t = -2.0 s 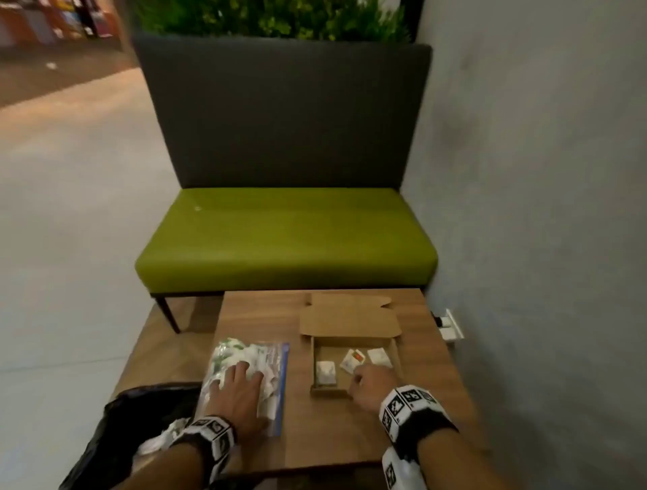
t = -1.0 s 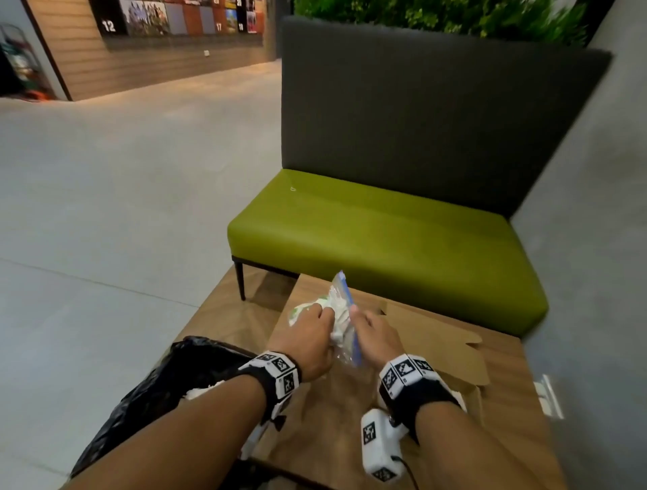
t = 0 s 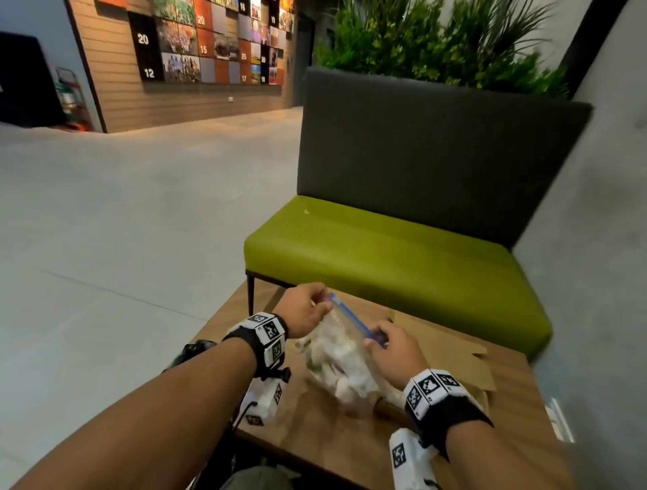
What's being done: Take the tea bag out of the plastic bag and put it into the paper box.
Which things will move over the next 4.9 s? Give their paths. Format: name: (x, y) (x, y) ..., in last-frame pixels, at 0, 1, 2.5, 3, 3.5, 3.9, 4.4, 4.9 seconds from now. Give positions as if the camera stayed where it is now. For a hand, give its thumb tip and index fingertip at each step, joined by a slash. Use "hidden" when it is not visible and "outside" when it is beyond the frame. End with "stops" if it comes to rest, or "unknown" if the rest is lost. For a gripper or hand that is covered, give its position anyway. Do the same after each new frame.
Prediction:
clear zip plastic bag of tea bags: (342, 356) (322, 352) (336, 358) (340, 365) (332, 364) (329, 362) (330, 360) (325, 355)
left hand: (331, 303)/(326, 308) (336, 304)/(309, 304) (319, 332)/(313, 341) (316, 352)/(316, 356) (305, 347)/(304, 352) (297, 344)/(297, 347) (299, 341)/(299, 343) (289, 339)/(291, 341)
right hand: (364, 339)/(365, 342) (349, 370)/(363, 379) (348, 344)/(362, 354) (352, 362)/(357, 357) (344, 363)/(347, 362) (347, 357)/(350, 352) (350, 365)/(351, 363) (371, 328)/(372, 326)

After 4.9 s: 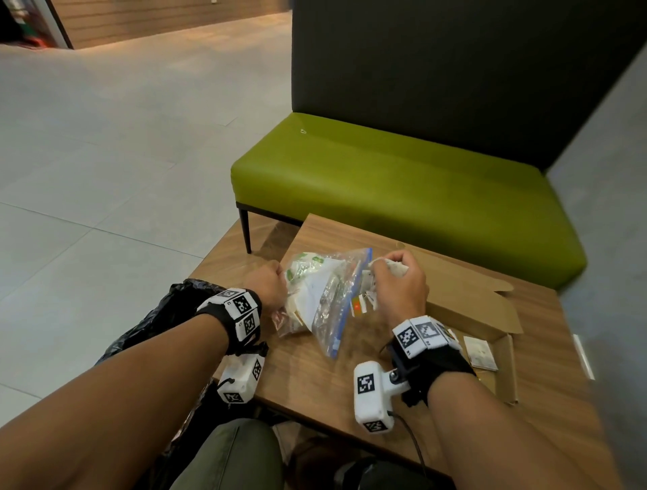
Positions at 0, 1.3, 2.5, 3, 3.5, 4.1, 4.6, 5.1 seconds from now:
clear zip plastic bag of tea bags: (321, 297) (335, 283) stops
bunch of white tea bags: (384, 275) (472, 302) (505, 301) (454, 322) (448, 324) (442, 324) (456, 317) (432, 316)
white tea bag with orange tag: hidden (418, 343) (448, 287) (454, 297) (448, 284) (432, 283) (447, 290) (454, 276)
left hand: (279, 279)/(282, 282) (443, 301)/(437, 296) (439, 284)/(441, 280) (454, 278)/(452, 286) (439, 266)/(439, 272) (423, 265)/(421, 272) (439, 272)/(439, 280) (445, 256)/(445, 265)
right hand: (378, 265)/(379, 263) (461, 283)/(457, 294) (476, 298)/(474, 297) (431, 319)/(440, 332) (425, 321)/(423, 320) (420, 324)/(419, 320) (436, 320)/(439, 311) (417, 313)/(418, 314)

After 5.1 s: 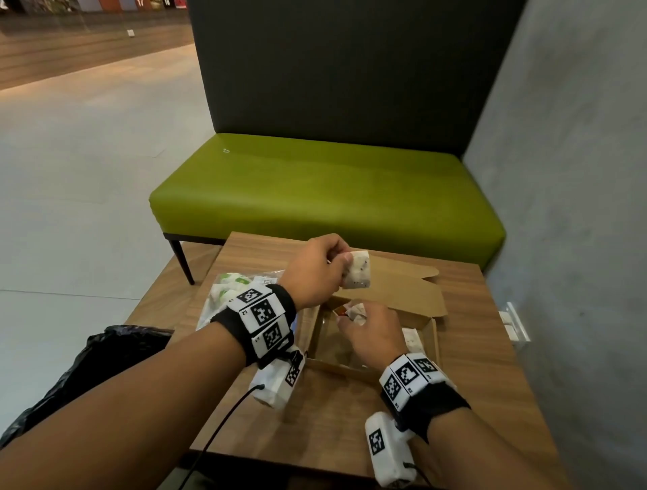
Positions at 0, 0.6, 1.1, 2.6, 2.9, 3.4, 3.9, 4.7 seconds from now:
bunch of white tea bags: (356, 314) (360, 300) (368, 296) (403, 315) (411, 317) (420, 313) (427, 314) (416, 314)
white tea bag with orange tag: (356, 270) hidden hidden (336, 305) (335, 306) (337, 306) (337, 300) hidden
white tea bag with orange tag: (368, 339) (368, 339) (368, 339) (368, 339) (368, 339) (368, 339) (382, 333) (380, 309)
left hand: (348, 251)/(350, 260) (343, 278)/(345, 285) (347, 285)/(348, 295) (336, 290)/(332, 289) (331, 294)/(330, 288) (327, 296)/(327, 287) (381, 334)/(373, 323) (379, 321)/(371, 306)
right hand: (340, 314)/(342, 315) (343, 300)/(342, 298) (344, 300)/(357, 290) (380, 314)/(382, 317) (390, 315)/(391, 317) (399, 312)/(400, 313) (405, 312)/(405, 316) (387, 306)/(391, 303)

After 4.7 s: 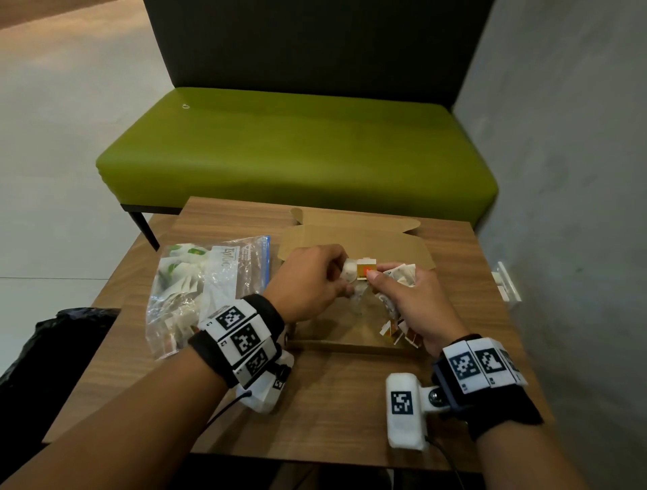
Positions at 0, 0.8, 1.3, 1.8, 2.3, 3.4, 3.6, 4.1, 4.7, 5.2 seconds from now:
bunch of white tea bags: (400, 279) (396, 279) (390, 279) (381, 279) (346, 282) (355, 285) (352, 284) (363, 270) (359, 286) (346, 287)
white tea bag with orange tag: hidden (315, 266) (318, 265) hidden hidden (301, 240) (301, 241) (330, 256) (313, 285) (311, 276)
white tea bag with orange tag: (358, 275) (356, 290) (352, 287) (347, 293) (314, 300) (321, 305) (318, 302) (322, 281) (324, 308) (318, 310)
left hand: (358, 289)/(348, 272) (325, 293)/(321, 293) (328, 297)/(328, 288) (323, 286)/(328, 282) (313, 280)/(321, 274) (295, 232)/(294, 228) (299, 227)/(297, 230) (324, 255)/(328, 263) (313, 274)/(308, 278) (306, 262)/(308, 253)
right hand: (367, 271)/(371, 268) (365, 276)/(370, 273) (361, 277)/(364, 274) (353, 282)/(355, 281) (321, 289)/(321, 288) (329, 294)/(327, 292) (326, 294)/(324, 292) (335, 272)/(333, 270) (331, 297)/(330, 294) (322, 299)/(319, 296)

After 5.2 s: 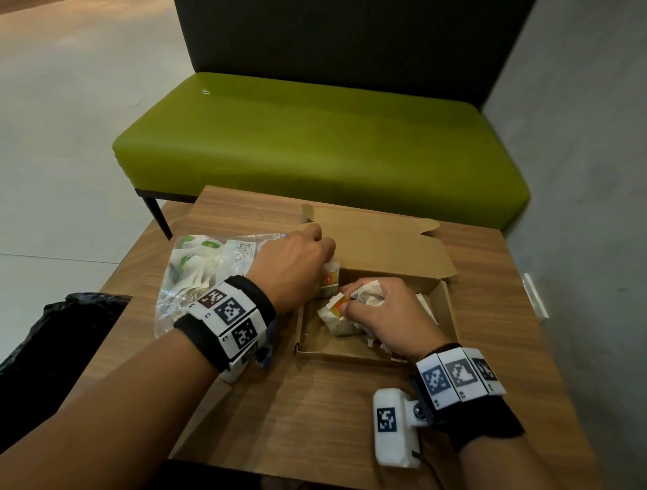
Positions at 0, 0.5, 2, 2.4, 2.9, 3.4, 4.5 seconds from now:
bunch of white tea bags: (369, 294) (372, 283) (369, 284) (370, 285) (392, 284) (461, 277) (448, 286)
white tea bag with orange tag: (337, 316) (335, 297) (321, 287) (323, 287) stops
white tea bag with orange tag: (427, 307) hidden hidden hidden hidden (417, 314) (388, 257)
left hand: (326, 263)/(329, 253) (329, 266)/(327, 256) (343, 249)/(332, 252) (368, 269)/(360, 258) (380, 269)/(363, 256) (403, 327)/(405, 305) (395, 251)/(392, 252)
right hand: (342, 304)/(339, 301) (343, 285)/(345, 281) (366, 242)/(352, 273) (388, 238)/(341, 265) (388, 238)/(385, 259) (454, 233)/(457, 249) (420, 257)/(422, 259)

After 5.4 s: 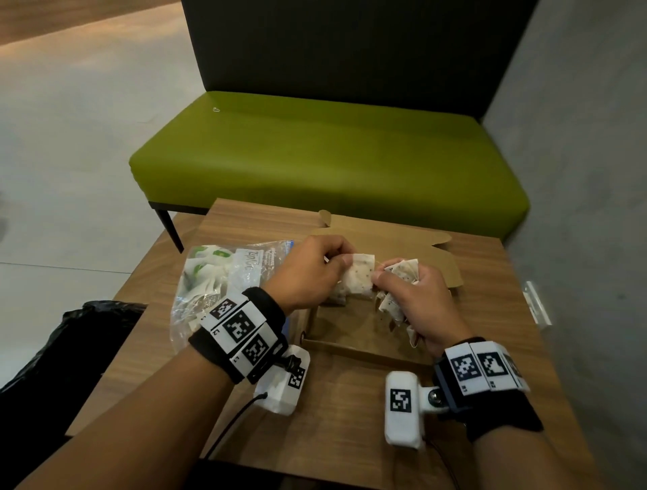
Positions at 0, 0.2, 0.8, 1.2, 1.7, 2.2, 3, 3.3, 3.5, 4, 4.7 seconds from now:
bunch of white tea bags: (400, 279) (404, 275) (375, 288) (366, 288) (382, 275) (396, 270) (395, 266) (395, 267) (393, 267) (396, 266) (402, 259)
white tea bag with orange tag: (359, 274) (353, 279) (345, 245) (337, 252) (346, 283) (352, 268) (350, 277) (350, 279) (349, 281) (350, 282) (357, 278)
left hand: (349, 252)/(356, 261) (347, 257)/(353, 265) (329, 230)/(338, 233) (325, 234)/(333, 238) (346, 261)/(352, 267) (350, 260)/(353, 267) (344, 259)/(352, 268) (343, 267)/(354, 271) (352, 262)/(352, 272) (349, 270)/(347, 279) (356, 272)/(357, 267)
right hand: (373, 274)/(374, 275) (377, 265)/(379, 269) (349, 286)/(349, 287) (341, 294)/(336, 286) (355, 277)/(354, 269) (367, 268)/(370, 265) (362, 262)/(367, 265) (363, 263)/(367, 265) (361, 262)/(366, 263) (366, 264)/(368, 265) (376, 251)/(376, 250)

